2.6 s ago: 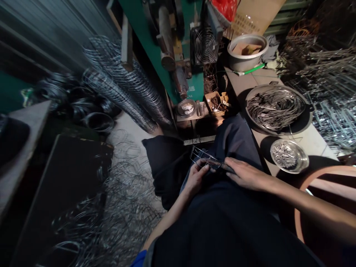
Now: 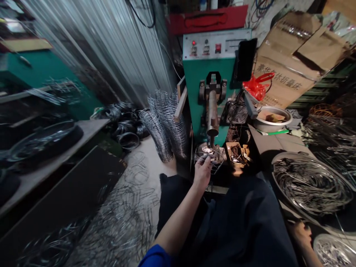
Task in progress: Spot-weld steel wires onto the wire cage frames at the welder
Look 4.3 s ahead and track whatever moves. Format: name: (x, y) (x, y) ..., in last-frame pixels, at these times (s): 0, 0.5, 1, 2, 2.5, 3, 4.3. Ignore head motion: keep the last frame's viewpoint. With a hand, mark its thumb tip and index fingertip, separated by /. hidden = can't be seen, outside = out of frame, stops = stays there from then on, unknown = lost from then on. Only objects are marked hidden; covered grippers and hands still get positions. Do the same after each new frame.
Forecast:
wire cage frame: (208, 159) (209, 157) (210, 157) (207, 159) (203, 172) (195, 177) (201, 182)
left hand: (211, 157)/(209, 157) (212, 155)/(210, 156) (224, 176)/(218, 170) (218, 175)/(214, 166) (212, 185)/(210, 174) (203, 197)/(195, 179) (191, 185)/(192, 178)

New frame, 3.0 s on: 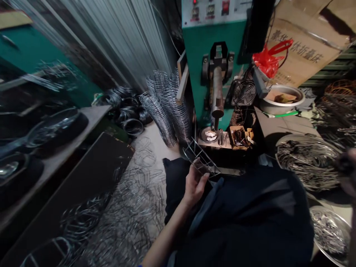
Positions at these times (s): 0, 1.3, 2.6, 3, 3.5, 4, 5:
wire cage frame: (200, 158) (205, 163) (208, 153) (208, 145) (207, 141) (209, 137) (208, 134)
curved steel wire: hidden (249, 157) (229, 150) (226, 145) (221, 138) (222, 134) (222, 132)
left hand: (208, 175)/(200, 159) (196, 166)/(197, 160) (203, 154)/(203, 147) (206, 146)/(205, 141) (204, 137)/(204, 134) (206, 132)/(205, 129) (206, 127)/(207, 126)
right hand: (352, 147)/(342, 153) (269, 164)/(267, 170) (241, 144)/(253, 152) (235, 139)/(248, 145) (230, 132)/(241, 137) (231, 127)/(243, 132) (231, 124)/(242, 130)

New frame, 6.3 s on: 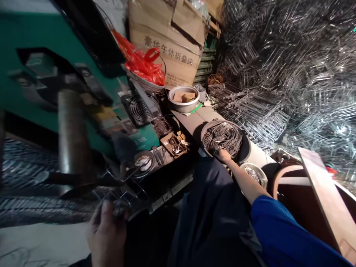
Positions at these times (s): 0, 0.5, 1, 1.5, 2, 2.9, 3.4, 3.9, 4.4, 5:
wire cage frame: (116, 200) (118, 200) (115, 216) (115, 218) (117, 214) (118, 211) (121, 238) (146, 252) (124, 218) (121, 210)
curved steel wire: hidden hidden (168, 159) (141, 182) (143, 177) (144, 174) (157, 180) (172, 213) (148, 183) (145, 178)
right hand: (215, 155)/(218, 153) (223, 151)/(223, 150) (176, 153)/(190, 153) (150, 170)/(168, 167) (150, 166)/(167, 164) (149, 162)/(166, 161) (168, 180)/(173, 179) (177, 201)/(180, 196) (155, 170)/(170, 166) (149, 163)/(165, 160)

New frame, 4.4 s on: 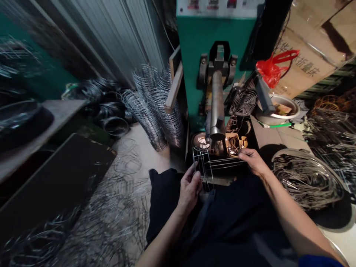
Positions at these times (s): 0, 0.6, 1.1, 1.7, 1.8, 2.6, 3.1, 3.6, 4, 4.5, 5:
wire cage frame: (204, 168) (205, 162) (206, 161) (206, 163) (206, 163) (206, 164) (204, 162) (205, 159) (205, 157) (206, 170) (215, 244)
curved steel wire: (225, 165) (224, 160) (225, 158) (225, 159) (226, 159) hidden hidden hidden hidden (225, 169) hidden
curved steel wire: (224, 159) (224, 154) (225, 152) (225, 154) (226, 154) (224, 158) (222, 156) (221, 153) (221, 151) (224, 161) (217, 176)
left hand: (200, 172)/(196, 162) (201, 164)/(197, 155) (203, 160)/(199, 151) (194, 164)/(201, 159) (194, 164)/(201, 159) (200, 164)/(200, 159) (199, 163)/(199, 157) (199, 158)/(199, 154) (200, 155)/(200, 152) (201, 174)/(202, 170) (210, 183)/(213, 176)
right hand: (238, 154)/(247, 161) (237, 147)/(246, 153) (238, 144)/(244, 150) (243, 149)/(246, 150) (242, 152)/(242, 151) (235, 154)/(240, 161) (231, 151)/(238, 157) (230, 146)/(238, 153) (229, 143)/(238, 150) (239, 160)/(243, 151) (221, 184)/(222, 180)

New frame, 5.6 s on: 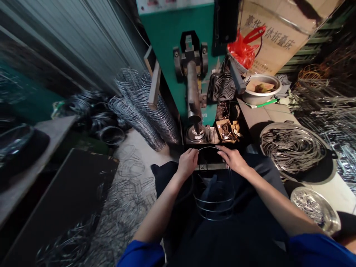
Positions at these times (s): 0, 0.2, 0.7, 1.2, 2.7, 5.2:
wire cage frame: (214, 202) (215, 201) (213, 196) (215, 195) (213, 193) (211, 199)
curved steel wire: (209, 148) (208, 145) (203, 137) (200, 135) (199, 136) hidden
left hand: (198, 152)/(201, 154) (197, 149)/(199, 152) (192, 143)/(195, 145) (189, 141)/(192, 142) (189, 142)/(189, 148) (214, 209)/(210, 199)
right hand: (219, 152)/(216, 146) (219, 148)/(214, 144) (214, 140)/(210, 137) (210, 138)/(207, 134) (209, 136)/(213, 143) unknown

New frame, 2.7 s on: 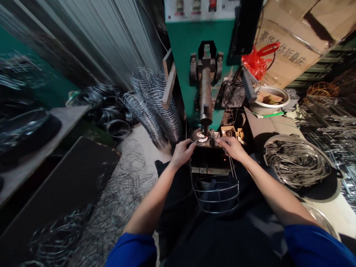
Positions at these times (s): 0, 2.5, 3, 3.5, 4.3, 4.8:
wire cage frame: (215, 195) (212, 201) (205, 207) (199, 197) (199, 198) (199, 175)
curved steel wire: hidden hidden hidden hidden (255, 182) (226, 173)
left hand: (196, 143)/(196, 148) (214, 212)/(210, 202) (191, 196)/(193, 197) (195, 197)/(196, 205) (190, 189)/(192, 191) (199, 182)/(199, 183)

